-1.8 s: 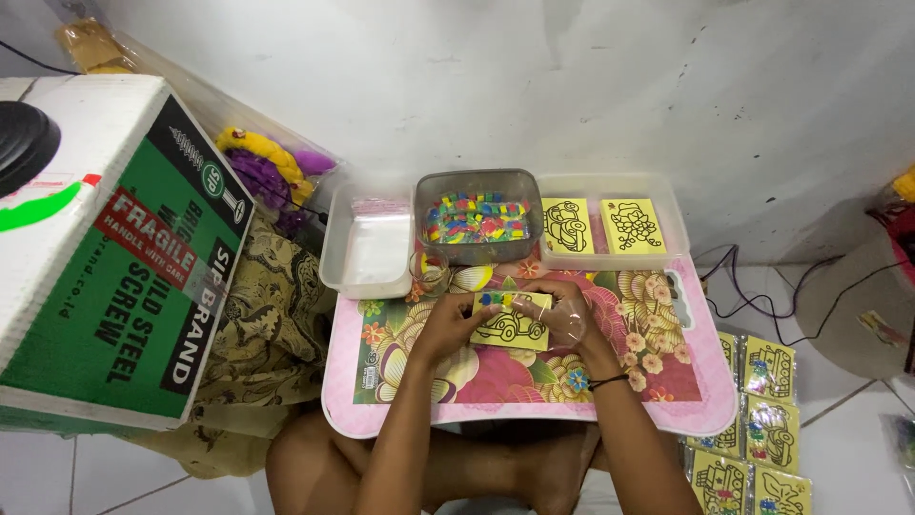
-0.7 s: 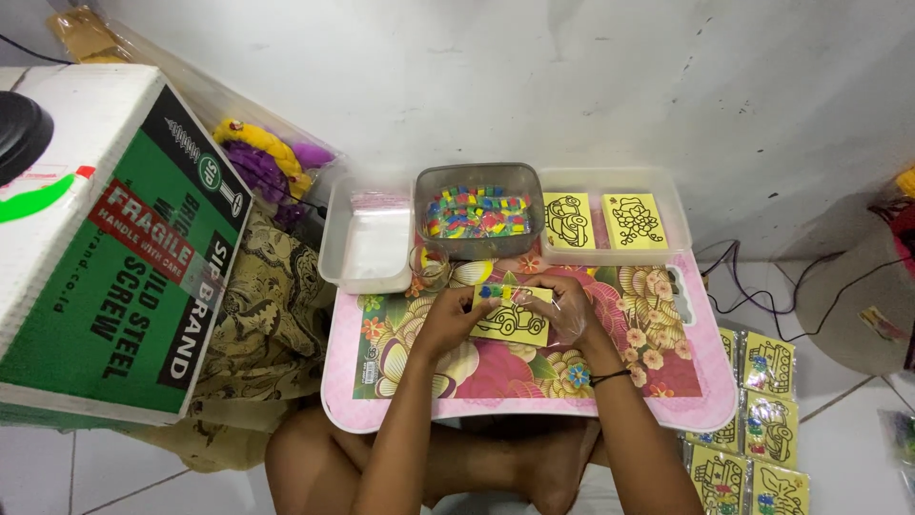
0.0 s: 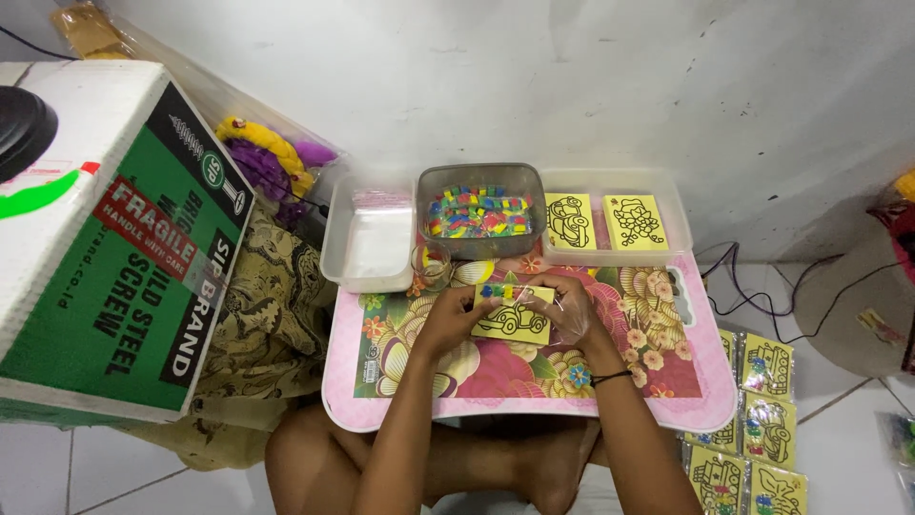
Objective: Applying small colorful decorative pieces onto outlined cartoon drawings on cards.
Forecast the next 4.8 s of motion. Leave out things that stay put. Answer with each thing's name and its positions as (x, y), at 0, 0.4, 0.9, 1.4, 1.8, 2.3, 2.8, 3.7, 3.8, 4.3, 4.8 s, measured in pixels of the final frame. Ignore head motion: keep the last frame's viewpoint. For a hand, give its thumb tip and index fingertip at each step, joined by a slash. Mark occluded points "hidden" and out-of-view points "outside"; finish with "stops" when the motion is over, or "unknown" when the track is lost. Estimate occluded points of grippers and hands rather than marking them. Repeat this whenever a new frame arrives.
small clear plastic bag: (563, 312) (563, 301) (565, 290) (568, 289) hidden hidden hidden hidden hidden (558, 303) (574, 304)
left hand: (499, 300)/(492, 314) (491, 294)/(493, 302) (490, 293)/(491, 300) (487, 290)/(490, 295) (488, 292)/(488, 300) (483, 300)/(486, 287) (484, 294)/(484, 292) (485, 293)/(482, 301) (485, 292)/(483, 301) stops
right hand: (522, 300)/(523, 296) (549, 279)/(542, 272) (588, 264)/(587, 274) (615, 262)/(613, 277) (500, 264)/(495, 249) (453, 296)/(435, 276) (438, 272)/(428, 270) (441, 270)/(430, 265) (434, 268)/(427, 262) (534, 254)/(535, 250) (599, 275)/(606, 275)

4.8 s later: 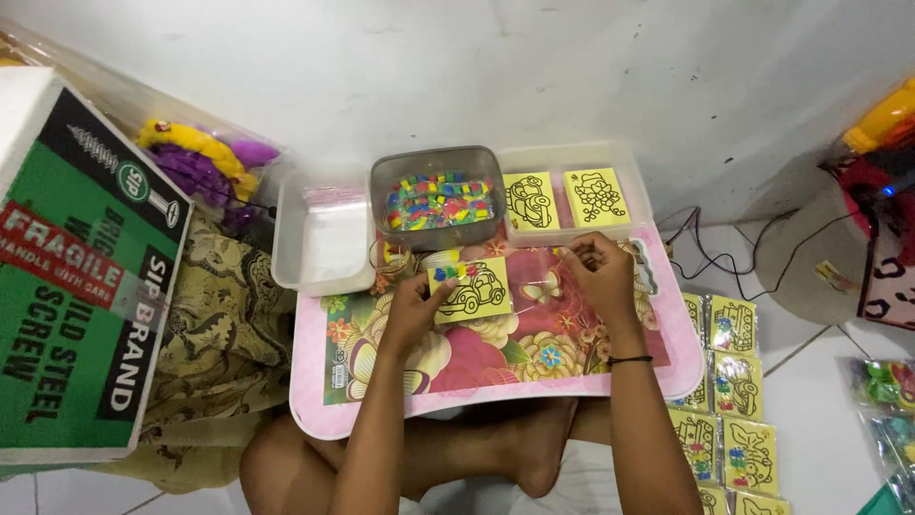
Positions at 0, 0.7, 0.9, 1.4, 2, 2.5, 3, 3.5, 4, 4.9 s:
right hand: (563, 251)/(569, 250) (556, 261)/(567, 265) (562, 257)/(576, 264) (570, 257)/(575, 263) (572, 252)/(584, 263) (564, 260)/(576, 267) (582, 248)/(592, 253) (566, 256)/(581, 265) (574, 251)/(582, 264) (557, 264)/(575, 253)

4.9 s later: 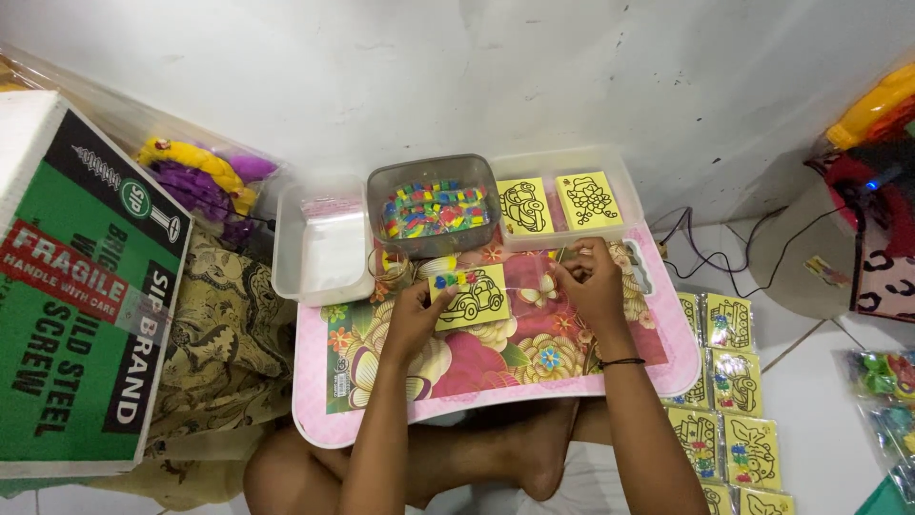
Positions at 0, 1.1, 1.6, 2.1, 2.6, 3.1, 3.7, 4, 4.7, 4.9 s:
small clear plastic bag: (539, 283) (543, 281) (543, 282) (542, 282) (535, 279) (515, 282) (513, 290) (506, 288) (502, 281) (501, 281)
left hand: (455, 288)/(456, 296) (455, 288)/(457, 292) (455, 289)/(457, 295) (454, 289)/(458, 291) (446, 285)/(453, 289) (444, 284)/(452, 288) (451, 288)/(457, 282) (457, 294)/(452, 281) (446, 292)/(445, 279) (445, 291)/(444, 279)
right hand: (552, 265)/(569, 253) (579, 251)/(586, 247) (579, 252)/(586, 251) (574, 252)/(580, 254) (559, 263)/(553, 255) (527, 280)/(521, 276) (493, 287)/(485, 280) (492, 292)/(486, 279) (538, 255)/(548, 216) (539, 266)/(535, 236)

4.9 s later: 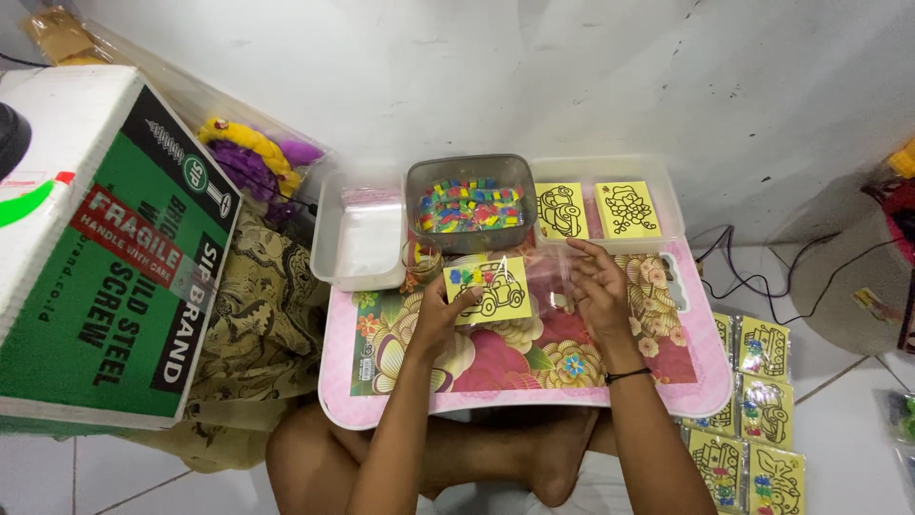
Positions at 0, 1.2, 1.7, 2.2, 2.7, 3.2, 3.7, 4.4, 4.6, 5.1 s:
yellow car drawing card with colorful pieces: (488, 290) (491, 295) (491, 295) (493, 291) (512, 287) (517, 314) (511, 303) (506, 290) stops
small clear plastic bag: (535, 285) (522, 294) (519, 295) (520, 285) (521, 279) (517, 304) (511, 290) (507, 282) stops
left hand: (479, 289)/(478, 277) (481, 290)/(482, 279) (481, 290)/(481, 277) (480, 289)/(480, 277) (503, 294)/(499, 286) (498, 295)/(492, 280) (491, 290)/(469, 262) (505, 299)/(480, 248) (506, 297)/(480, 247) (515, 297)/(487, 249)
right hand: (575, 273)/(573, 243) (540, 300)/(523, 290) (535, 294)/(512, 297) (565, 273)/(557, 279) (547, 285)/(543, 282) (534, 292)/(535, 298) (534, 293)/(545, 246) (517, 314)/(517, 266) stops

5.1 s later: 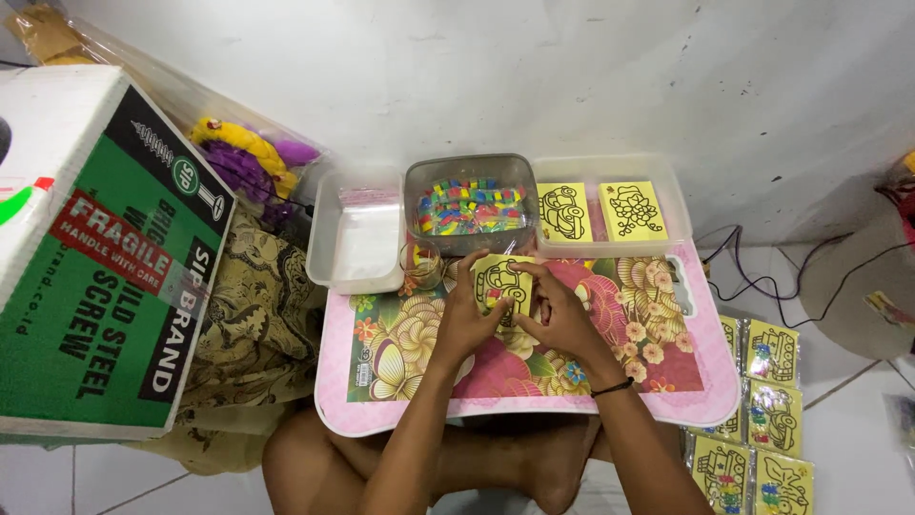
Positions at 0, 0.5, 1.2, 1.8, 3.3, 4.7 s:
yellow car drawing card with colorful pieces: (505, 290) (509, 301) (507, 306) (505, 309) (511, 319) (511, 308)
small clear plastic bag: (506, 282) (511, 292) (507, 296) (505, 299) (511, 314) (511, 308)
left hand: (513, 299)/(485, 249) (512, 301)/(483, 251) (487, 283)/(478, 259) (487, 288)/(479, 260) (480, 280)/(479, 281) (483, 282)/(484, 291)
right hand: (515, 320)/(515, 265) (530, 297)/(532, 255) (535, 286)/(536, 254) (534, 289)/(531, 257) (544, 284)/(547, 290) (544, 289)/(541, 286)

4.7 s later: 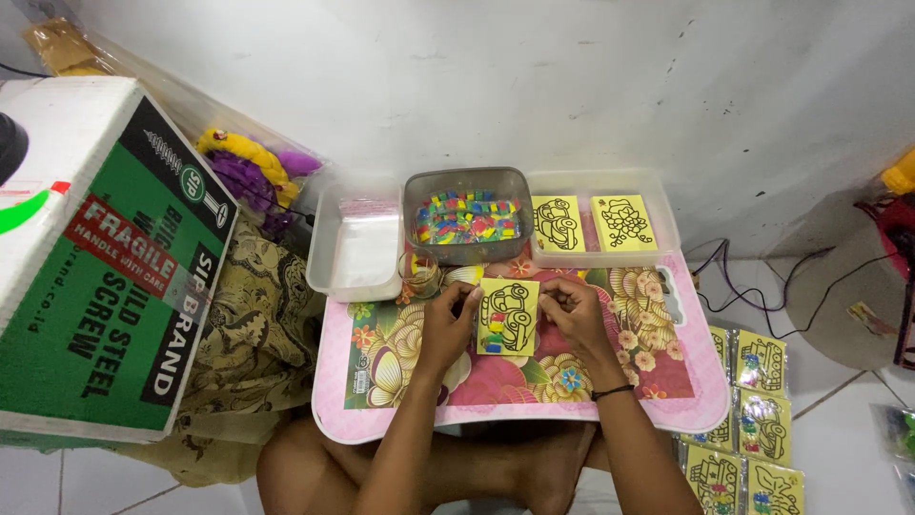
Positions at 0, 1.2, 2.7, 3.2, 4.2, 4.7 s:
yellow car drawing card with colorful pieces: (508, 316) (512, 315) (748, 339) (755, 360) (705, 328) (703, 330)
small clear plastic bag: (508, 316) (512, 315) (748, 339) (755, 360) (705, 328) (703, 330)
left hand: (480, 290)/(481, 299) (483, 298)/(481, 300) (486, 292)/(484, 305) (471, 296)/(469, 306) (464, 305)/(463, 313) (460, 306)/(461, 314)
right hand: (540, 298)/(537, 295) (539, 292)/(539, 293) (786, 334)/(794, 335) (792, 364)/(787, 363) (669, 338)/(699, 306) (678, 342)/(694, 318)

